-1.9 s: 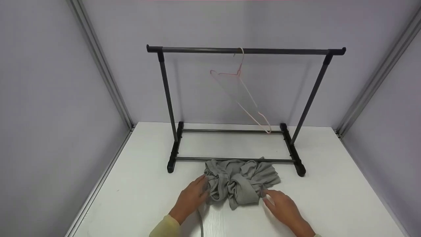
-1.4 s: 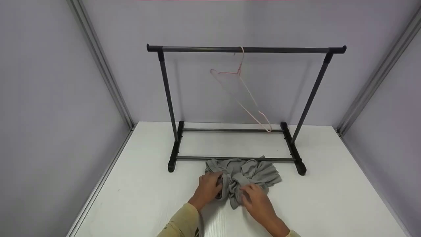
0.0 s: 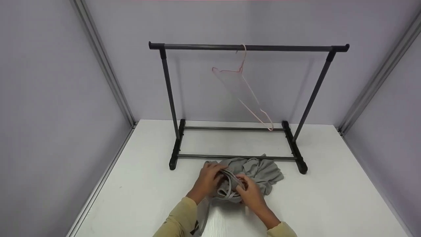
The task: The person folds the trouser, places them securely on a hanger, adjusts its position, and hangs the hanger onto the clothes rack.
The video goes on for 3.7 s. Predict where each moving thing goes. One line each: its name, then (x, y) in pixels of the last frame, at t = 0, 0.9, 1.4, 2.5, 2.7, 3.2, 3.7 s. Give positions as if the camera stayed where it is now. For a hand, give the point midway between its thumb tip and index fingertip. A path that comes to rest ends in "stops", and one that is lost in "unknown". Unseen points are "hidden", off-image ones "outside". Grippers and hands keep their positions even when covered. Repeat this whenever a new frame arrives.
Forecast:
gray drawstring trousers: (239, 179) (240, 183) (240, 182) (241, 179) (241, 178) (239, 178) (234, 171)
left hand: (224, 171) (216, 166) (224, 172) (230, 167) (231, 173) (211, 161) (187, 131)
right hand: (235, 180) (247, 187) (248, 171) (232, 179) (234, 180) (242, 187) (260, 183)

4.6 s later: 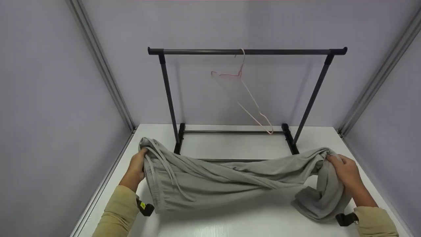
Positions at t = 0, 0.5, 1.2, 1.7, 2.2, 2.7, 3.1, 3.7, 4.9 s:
gray drawstring trousers: (240, 179) (241, 184) stops
left hand: (148, 148) (156, 170) (153, 178) (144, 173) (176, 200) (169, 197) (164, 197) (156, 196) (167, 168)
right hand: (327, 159) (316, 172) (322, 182) (327, 175) (295, 190) (313, 188) (329, 186) (351, 173) (319, 176)

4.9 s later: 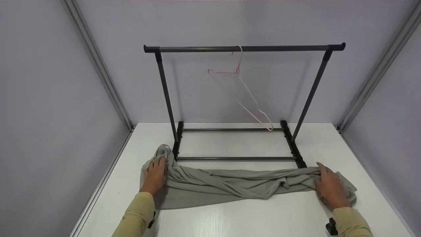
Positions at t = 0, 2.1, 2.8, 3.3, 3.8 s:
left hand: (166, 167) (160, 187) (147, 187) (190, 178) (199, 178)
right hand: (317, 172) (334, 168) (352, 161) (323, 170) (313, 178)

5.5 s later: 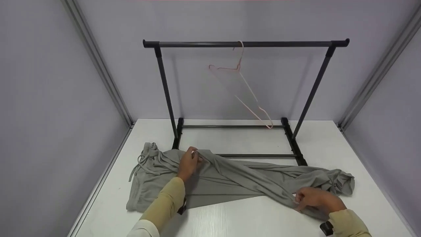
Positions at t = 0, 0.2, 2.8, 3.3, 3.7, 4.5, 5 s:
left hand: (197, 151) (197, 149) (158, 190) (156, 191) stops

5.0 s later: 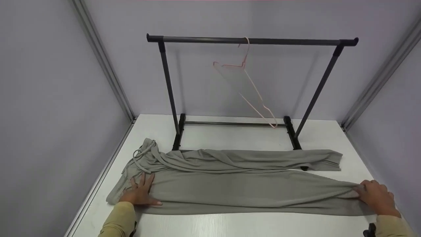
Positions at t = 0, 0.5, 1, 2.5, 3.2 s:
right hand: (355, 188) (370, 178) (341, 188) (342, 192) (355, 170)

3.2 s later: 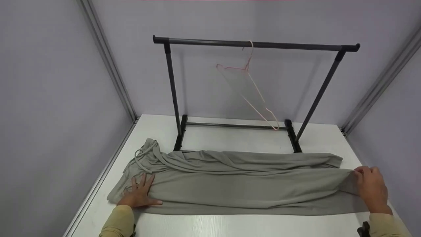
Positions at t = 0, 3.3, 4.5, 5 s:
right hand: (355, 173) (331, 195) (333, 194) (334, 193)

